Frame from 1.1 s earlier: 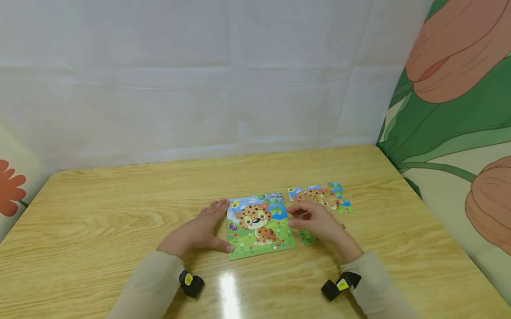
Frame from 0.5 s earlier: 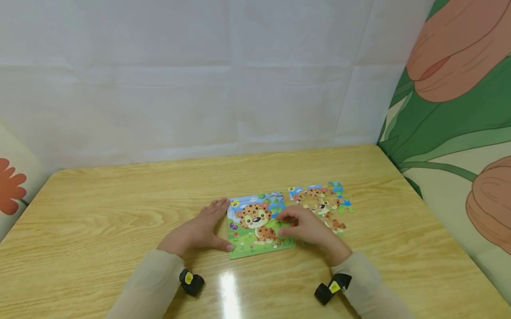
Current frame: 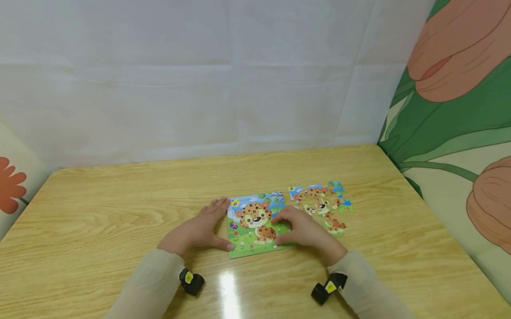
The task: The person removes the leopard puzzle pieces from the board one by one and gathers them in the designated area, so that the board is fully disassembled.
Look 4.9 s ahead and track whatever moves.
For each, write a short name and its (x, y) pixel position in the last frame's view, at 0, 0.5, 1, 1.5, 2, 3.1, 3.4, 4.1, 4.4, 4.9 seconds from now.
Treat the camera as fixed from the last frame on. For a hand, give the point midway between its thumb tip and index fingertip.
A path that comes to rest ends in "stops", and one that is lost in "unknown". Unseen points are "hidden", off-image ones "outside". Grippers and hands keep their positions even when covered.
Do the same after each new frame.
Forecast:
green and orange spotted puzzle piece: (279, 232) (279, 231) (279, 231) (279, 230) (279, 230) (280, 231) (282, 229) (294, 223) (301, 219) (314, 217)
right hand: (256, 231) (255, 230) (255, 230) (256, 232) (256, 227) (262, 217) (264, 215) (273, 206) (279, 204) (292, 202)

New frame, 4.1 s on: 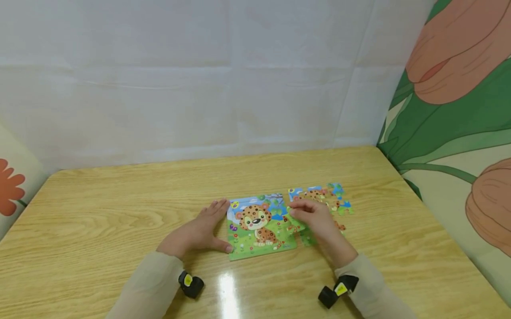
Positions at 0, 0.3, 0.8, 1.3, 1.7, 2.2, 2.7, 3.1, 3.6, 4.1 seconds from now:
green and orange spotted puzzle piece: (294, 224) (300, 221) (314, 219) (327, 219) (334, 221) (342, 221) (350, 220) (354, 222) (353, 225) hidden
right hand: (273, 208) (278, 205) (291, 204) (304, 203) (312, 202) (320, 201) (329, 201) (334, 202) (331, 209) unknown

